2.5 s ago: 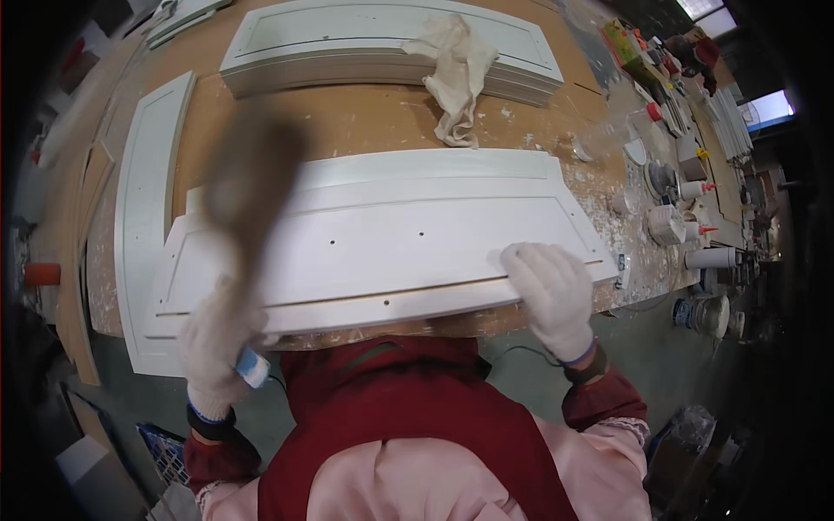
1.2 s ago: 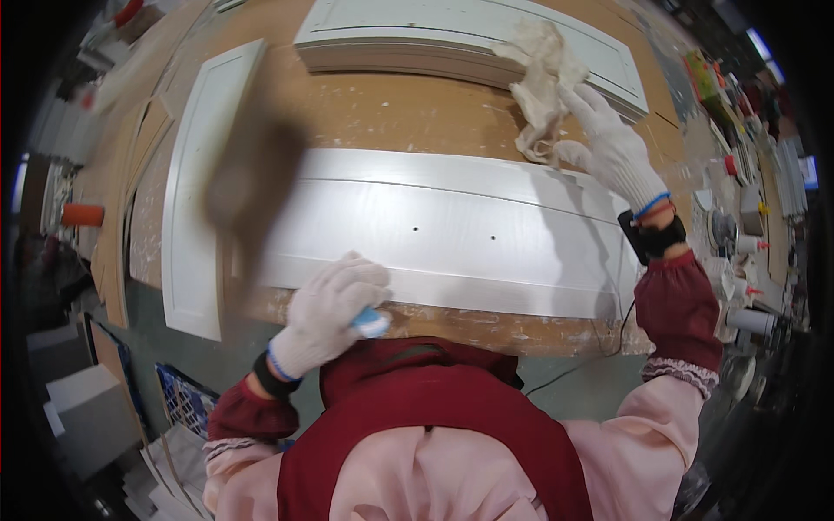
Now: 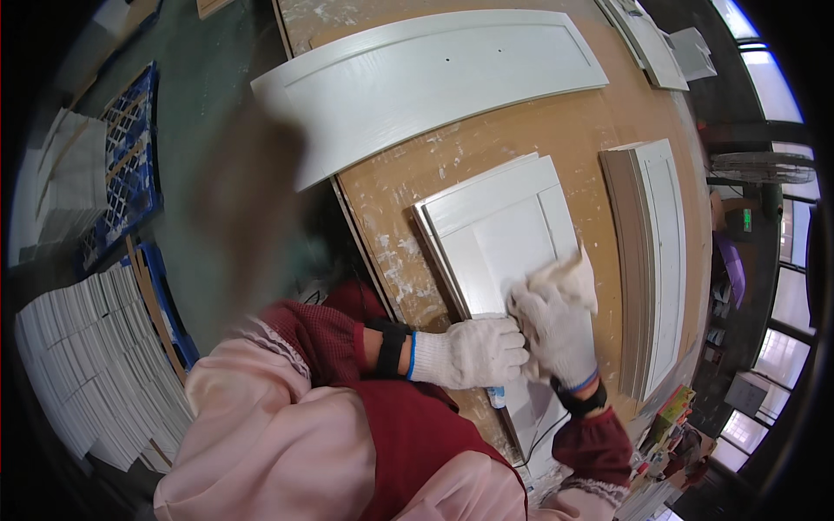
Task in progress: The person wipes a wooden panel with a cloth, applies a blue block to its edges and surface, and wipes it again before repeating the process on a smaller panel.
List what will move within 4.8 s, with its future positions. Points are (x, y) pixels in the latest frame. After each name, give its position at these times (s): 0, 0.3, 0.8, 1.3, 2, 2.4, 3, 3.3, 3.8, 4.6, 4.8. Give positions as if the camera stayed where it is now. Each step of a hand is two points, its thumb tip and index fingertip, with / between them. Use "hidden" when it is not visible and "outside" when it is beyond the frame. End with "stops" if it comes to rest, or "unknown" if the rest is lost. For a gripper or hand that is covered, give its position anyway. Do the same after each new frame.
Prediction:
white wooden panel: (528, 326) (531, 323) (532, 317) (539, 357) (538, 357) (522, 345) (511, 337) (518, 347) (523, 358) (538, 376) (533, 369)
cream wiping cloth: (563, 287) (536, 190) (593, 398) (563, 390) (578, 393) (575, 476) (618, 397) (613, 363) stops
small blue and white block: (496, 395) (497, 391) (486, 386) (469, 365) (466, 363) (456, 358) (449, 355) (452, 360) (448, 354) (505, 424) (526, 457)
left hand: (498, 366)/(497, 368) (492, 366)/(493, 364) (487, 367)/(493, 364) (473, 358)/(489, 354) (473, 361)/(486, 351) (467, 350)/(479, 350) (456, 354)/(470, 346) (461, 360)/(471, 353) (459, 348)/(466, 353) (481, 454)/(503, 423) (469, 438)/(512, 417)
right hand: (523, 321)/(515, 294) (496, 247)/(481, 225) (548, 418)/(551, 414) (531, 412)/(530, 405) (562, 408)/(563, 399) (576, 489)/(585, 482) (634, 441)/(658, 430) (561, 458)/(572, 451) (519, 466)/(528, 462) (502, 423)/(532, 422) (520, 450)/(531, 444)

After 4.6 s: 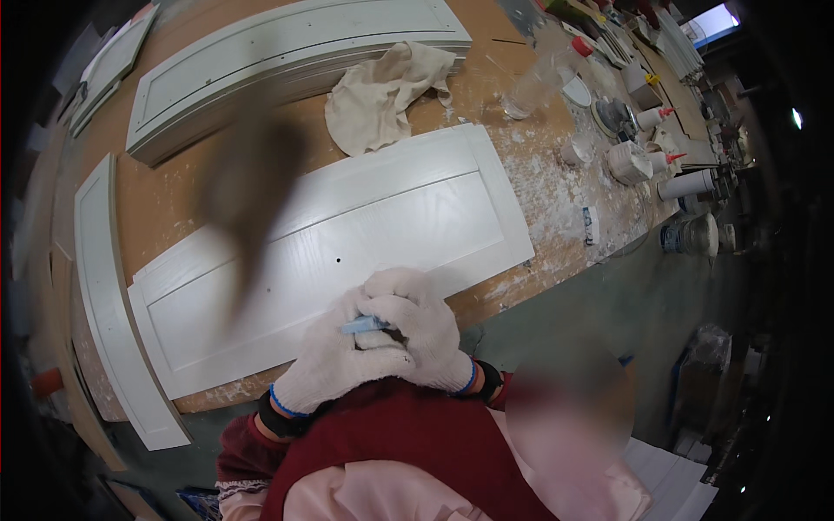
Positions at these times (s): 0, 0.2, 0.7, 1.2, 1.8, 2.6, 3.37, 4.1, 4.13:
small blue and white block: (366, 324) (468, 266) (509, 180) (500, 178) (498, 176) (525, 137) (519, 131) stops
left hand: (404, 361)/(386, 308) (389, 360)/(375, 300) (361, 332)/(364, 290) (359, 326)/(364, 292) (359, 320)/(363, 293) (359, 317)/(365, 292) (358, 326)/(365, 293) stops
right hand: (364, 327)/(362, 293) (448, 278)/(450, 254) (502, 183)/(505, 165) (492, 184)/(496, 165) (491, 180)/(495, 161) (515, 141)/(520, 125) (508, 136)/(508, 120) stops

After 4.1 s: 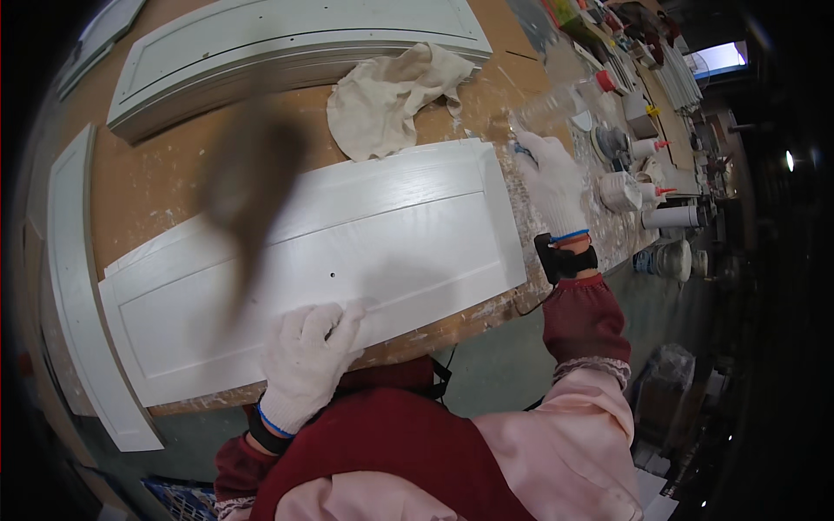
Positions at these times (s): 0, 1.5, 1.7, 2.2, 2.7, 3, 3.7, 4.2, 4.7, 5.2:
white wooden panel: (301, 285) (301, 285) (302, 286) (301, 285) (301, 285) (301, 284) (298, 280) (292, 281) (257, 257) (254, 240)
small blue and white block: (523, 151) (524, 154) (504, 156) (487, 157) (553, 199) (556, 288) (540, 290) (541, 278) (273, 279) (142, 347)
left hand: (348, 345)/(357, 308) (344, 349)/(354, 308) (343, 351)/(356, 308) (344, 353)/(355, 307) (345, 350)/(356, 307) (346, 350)/(355, 306) (342, 346)/(350, 305) (352, 331)/(353, 305) (338, 304)/(333, 290) (357, 326)/(356, 306)
right hand: (513, 159)/(513, 141) (515, 163)/(515, 142) (501, 163)/(497, 140) (488, 162)/(485, 143) (545, 207)/(546, 189) (547, 290)/(553, 274) (531, 293)/(541, 277) (532, 279)/(550, 258) (287, 298)/(262, 228) (145, 368)/(135, 325)

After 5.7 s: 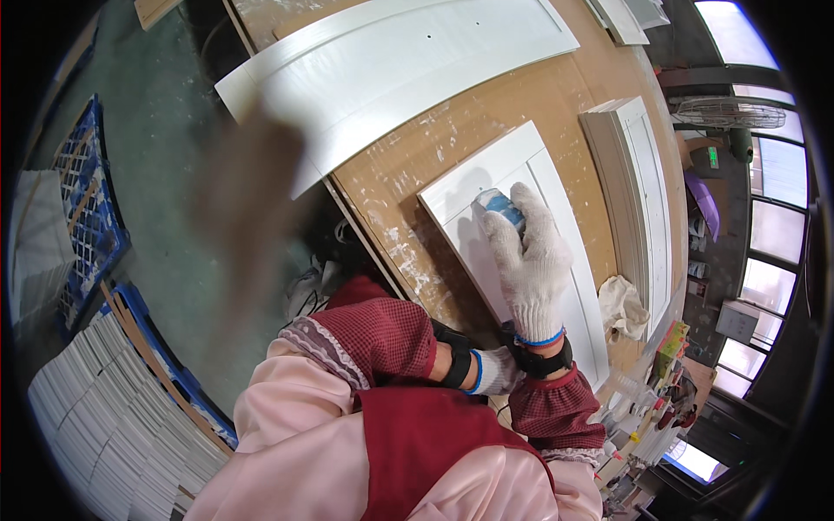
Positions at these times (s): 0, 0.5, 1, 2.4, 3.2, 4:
small blue and white block: (499, 208) (494, 208) (506, 204) (498, 212) (467, 229) (488, 230)
left hand: (494, 382)/(505, 374) (497, 385)/(507, 378) (497, 385)/(508, 376) (501, 382)/(518, 377) (502, 382)/(519, 376) (516, 385)/(532, 378)
right hand: (491, 220)/(514, 192) (487, 222)/(510, 191) (491, 217)/(514, 186) (480, 224)/(508, 192) (452, 247)/(480, 207) (463, 252)/(495, 203)

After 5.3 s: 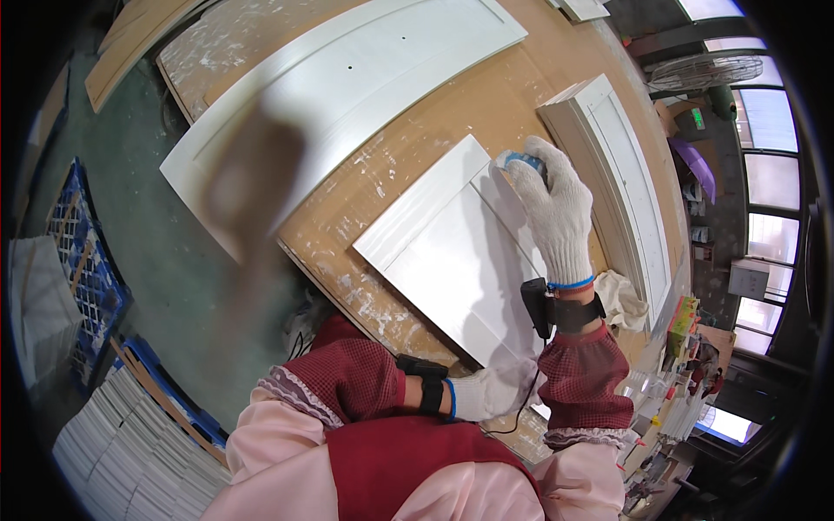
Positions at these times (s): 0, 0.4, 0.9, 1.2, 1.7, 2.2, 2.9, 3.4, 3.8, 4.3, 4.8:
white wooden panel: (517, 313) (512, 313) (513, 313) (514, 314) (515, 319) (513, 283) (509, 292) (521, 322) (507, 309) (498, 304) (490, 304)
small blue and white block: (523, 164) (496, 170) (514, 137) (492, 126) (513, 118) (375, 229) (500, 374) (505, 439) (551, 452) (569, 437) (553, 425)
left hand: (514, 397)/(529, 385) (500, 411)/(520, 397) (516, 385)/(529, 390) (529, 370)/(534, 391) (516, 395)/(535, 383) (489, 407)/(511, 390) (488, 395)/(491, 390) (487, 368)/(508, 368) (451, 372)/(474, 355) (450, 394)/(450, 375) (451, 351)/(432, 350)
right hand: (512, 165)/(526, 148) (484, 179)/(502, 156) (509, 144)/(515, 120) (493, 130)/(496, 105) (503, 125)/(512, 97) (376, 230)/(387, 181) (485, 370)/(484, 324) (505, 438)/(501, 420) (549, 456)/(544, 435) (560, 437)/(568, 434) (553, 433)/(554, 427)

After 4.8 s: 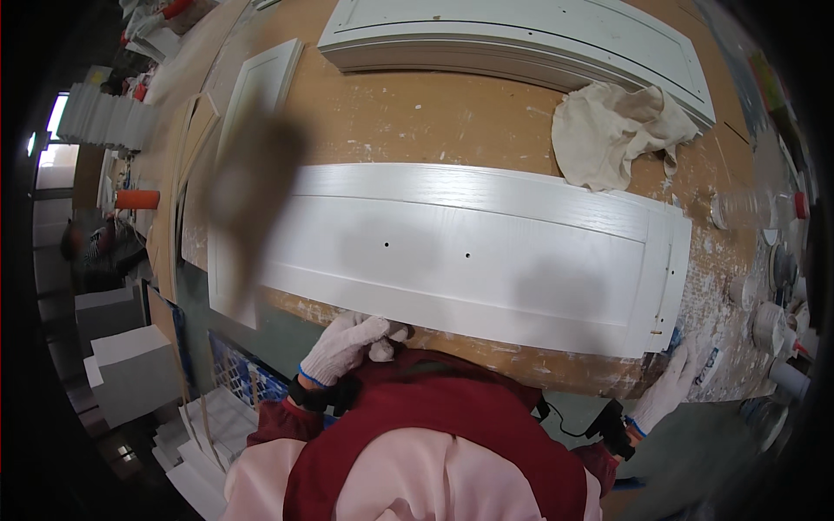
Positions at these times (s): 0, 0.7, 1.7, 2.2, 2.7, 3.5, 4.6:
white wooden panel: (427, 250) (434, 249) (465, 249) (467, 249) (463, 251) (474, 242) (470, 246)
cream wiping cloth: (612, 133) (612, 133) (679, 174) (662, 174) (659, 174) (732, 174) (687, 200)
left hand: (384, 320)/(400, 322) (436, 328)/(433, 263) (510, 212)/(520, 163) (519, 224)/(522, 164) (517, 224)/(520, 164) (513, 215)/(525, 165) (514, 215)/(526, 165)
right hand: (680, 350)/(685, 339) (664, 246)/(666, 211) (716, 196)/(714, 182) (653, 214)/(653, 206) (658, 219)/(655, 214) (777, 204)/(773, 187) (648, 226)/(646, 218)

